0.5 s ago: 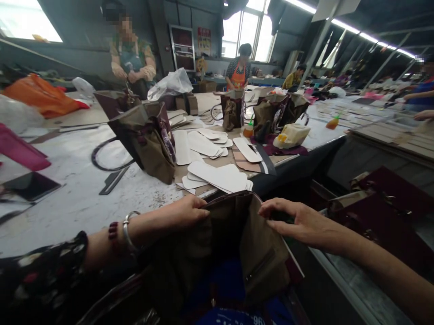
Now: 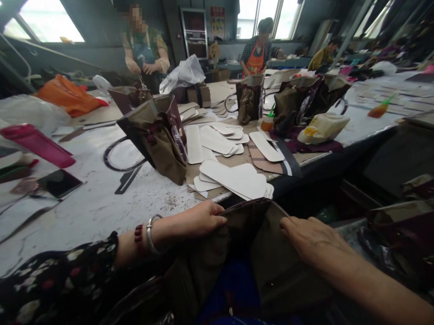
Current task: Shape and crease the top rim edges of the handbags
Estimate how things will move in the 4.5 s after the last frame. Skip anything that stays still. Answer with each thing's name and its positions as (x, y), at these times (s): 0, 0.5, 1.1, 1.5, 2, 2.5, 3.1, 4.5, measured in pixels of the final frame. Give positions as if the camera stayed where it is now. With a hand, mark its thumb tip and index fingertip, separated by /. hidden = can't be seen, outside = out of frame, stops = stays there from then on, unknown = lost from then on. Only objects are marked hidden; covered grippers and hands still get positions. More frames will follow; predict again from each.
olive and burgundy handbag: (234, 264) (230, 246) (228, 246) (230, 239) (231, 240) (231, 241) (232, 245) (241, 249)
left hand: (228, 221)/(228, 228) (221, 212)/(218, 221) (218, 209)/(217, 218) (219, 209)/(218, 218) (223, 211)/(221, 219) (223, 211)/(221, 220) (230, 202)/(234, 207) (224, 200)/(231, 202)
right hand: (289, 230)/(287, 236) (239, 202)/(240, 199) (233, 203)/(238, 200) (233, 200)/(237, 199) (234, 198)/(238, 197) (235, 199)/(232, 194) (237, 202)/(236, 197) (251, 205)/(250, 200)

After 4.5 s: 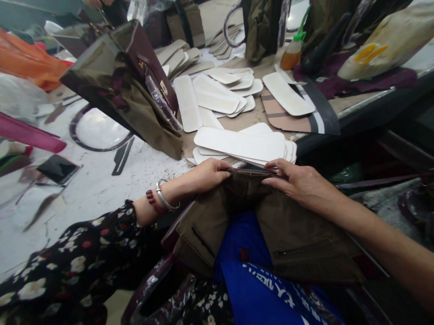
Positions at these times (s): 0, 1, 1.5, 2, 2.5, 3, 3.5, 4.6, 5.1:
olive and burgundy handbag: (254, 230) (241, 193) (240, 196) (239, 200) (243, 229) (247, 227) (250, 226) hidden hidden
right hand: (267, 180)/(265, 172) (250, 177)/(256, 177) (246, 191)/(254, 181) (252, 181)/(255, 181) (252, 171)/(257, 173) (257, 170)/(258, 164) (257, 170)/(256, 169) unknown

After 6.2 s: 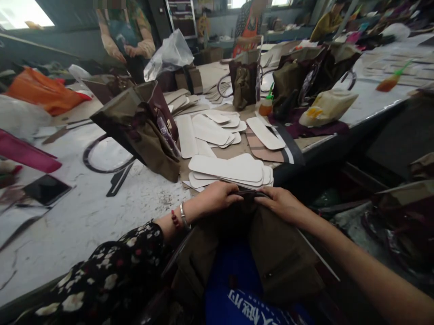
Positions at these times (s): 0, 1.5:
olive and burgundy handbag: (244, 248) (242, 240)
left hand: (242, 199)/(238, 200) (226, 194)/(232, 198)
right hand: (257, 199)/(253, 198) (250, 193)/(250, 197)

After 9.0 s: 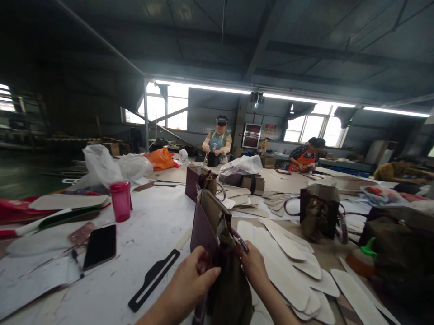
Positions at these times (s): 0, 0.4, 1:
left hand: (218, 268)/(210, 267) (237, 268)/(222, 257) (249, 282)/(234, 268)
right hand: (239, 244)/(239, 251) (245, 244)/(250, 246) (256, 240)/(259, 235)

